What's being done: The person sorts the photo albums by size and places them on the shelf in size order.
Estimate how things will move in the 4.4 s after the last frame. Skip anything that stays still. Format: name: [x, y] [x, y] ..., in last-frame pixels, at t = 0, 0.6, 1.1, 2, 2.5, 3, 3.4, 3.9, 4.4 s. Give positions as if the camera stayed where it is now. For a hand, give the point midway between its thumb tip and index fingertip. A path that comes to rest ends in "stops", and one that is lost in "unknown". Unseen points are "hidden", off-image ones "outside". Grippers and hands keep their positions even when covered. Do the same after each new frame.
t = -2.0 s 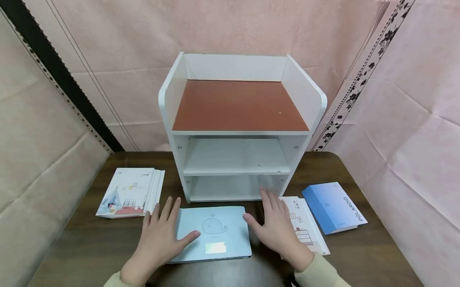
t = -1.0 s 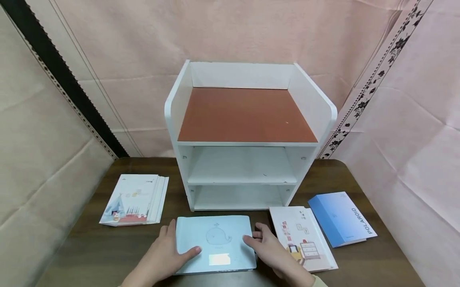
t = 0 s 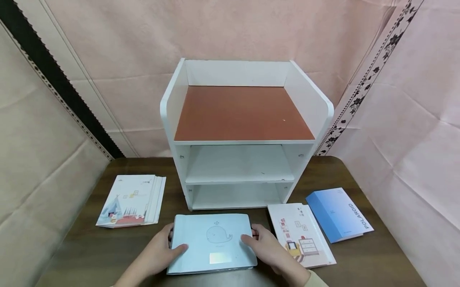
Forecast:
stack of light blue whale albums: [213, 242] [212, 243] [213, 241] [222, 226] [245, 193] [245, 175] [247, 154] [250, 141] [248, 137]
left hand: [180, 234] [184, 231] [182, 228] [185, 217] [202, 212] [200, 194] [198, 172] [199, 157] [199, 151]
right hand: [244, 231] [244, 230] [247, 227] [257, 223] [284, 196] [287, 180] [292, 163] [296, 148] [298, 140]

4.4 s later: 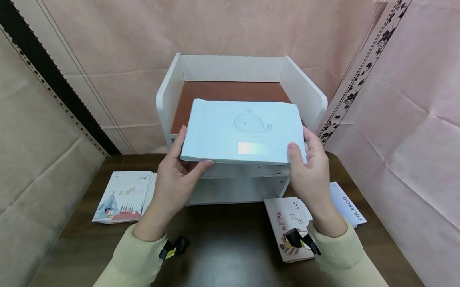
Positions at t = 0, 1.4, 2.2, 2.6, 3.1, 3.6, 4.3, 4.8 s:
stack of light blue whale albums: [244, 131] [239, 112] stops
left hand: [196, 145] [192, 123] [202, 177] [221, 201] [231, 217] [242, 224] [260, 234] [267, 241]
right hand: [293, 133] [284, 123] [285, 164] [285, 195] [292, 208] [298, 217] [298, 224] [300, 224]

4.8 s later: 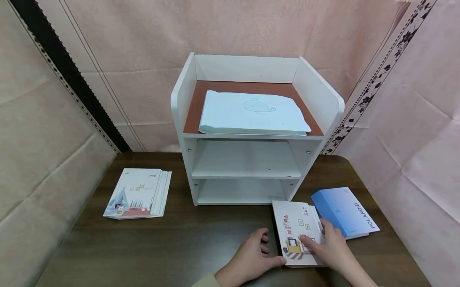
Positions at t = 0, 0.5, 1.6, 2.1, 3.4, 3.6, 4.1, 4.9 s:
stack of white albums with yellow armchair cover: [302, 233] [302, 233] [296, 238] [292, 234] [267, 196] [260, 188] [250, 183] [235, 171]
left hand: [275, 244] [280, 247] [279, 252] [278, 250] [247, 213] [240, 208] [231, 201] [216, 189]
right hand: [310, 228] [313, 229] [308, 234] [304, 226] [285, 188] [278, 182] [268, 178] [254, 191]

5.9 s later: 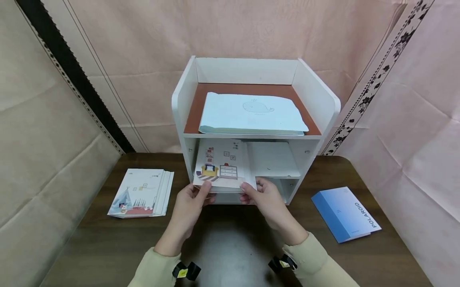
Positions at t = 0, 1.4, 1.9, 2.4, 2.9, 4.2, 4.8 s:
left hand: [209, 182] [209, 177] [205, 196] [173, 200] [151, 199] [121, 201] [128, 203]
right hand: [241, 184] [233, 176] [218, 192] [203, 202] [185, 205] [169, 203] [169, 206]

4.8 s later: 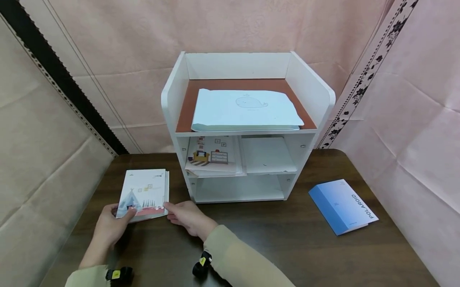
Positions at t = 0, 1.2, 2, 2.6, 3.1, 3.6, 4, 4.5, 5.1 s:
stack of white albums with blue tent cover: [144, 195] [148, 207] [167, 215] [202, 211] [223, 209] [227, 210] [236, 208] [251, 195] [262, 177]
left hand: [122, 206] [133, 218] [156, 223] [192, 217] [211, 214] [214, 215] [222, 212] [233, 212] [245, 200]
right hand: [165, 207] [165, 215] [194, 222] [224, 218] [241, 218] [244, 218] [252, 216] [266, 204] [277, 188]

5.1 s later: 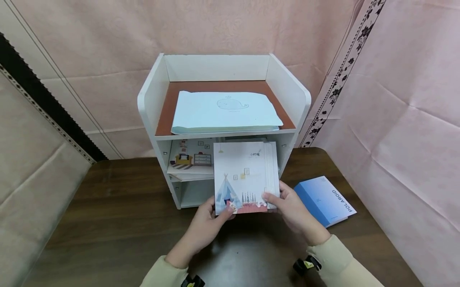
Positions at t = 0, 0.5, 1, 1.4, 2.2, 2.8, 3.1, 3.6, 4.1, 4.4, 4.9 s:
stack of white albums with blue tent cover: [246, 178] [247, 168] [247, 163] [248, 160] [249, 161] [246, 156] stops
left hand: [230, 201] [232, 191] [231, 182] [232, 176] [233, 183] [232, 181] [232, 180] [233, 186] [245, 202] [251, 208] [263, 216]
right hand: [261, 187] [263, 177] [263, 176] [265, 173] [260, 181] [255, 175] [256, 174] [266, 186] [293, 195] [302, 198] [322, 193]

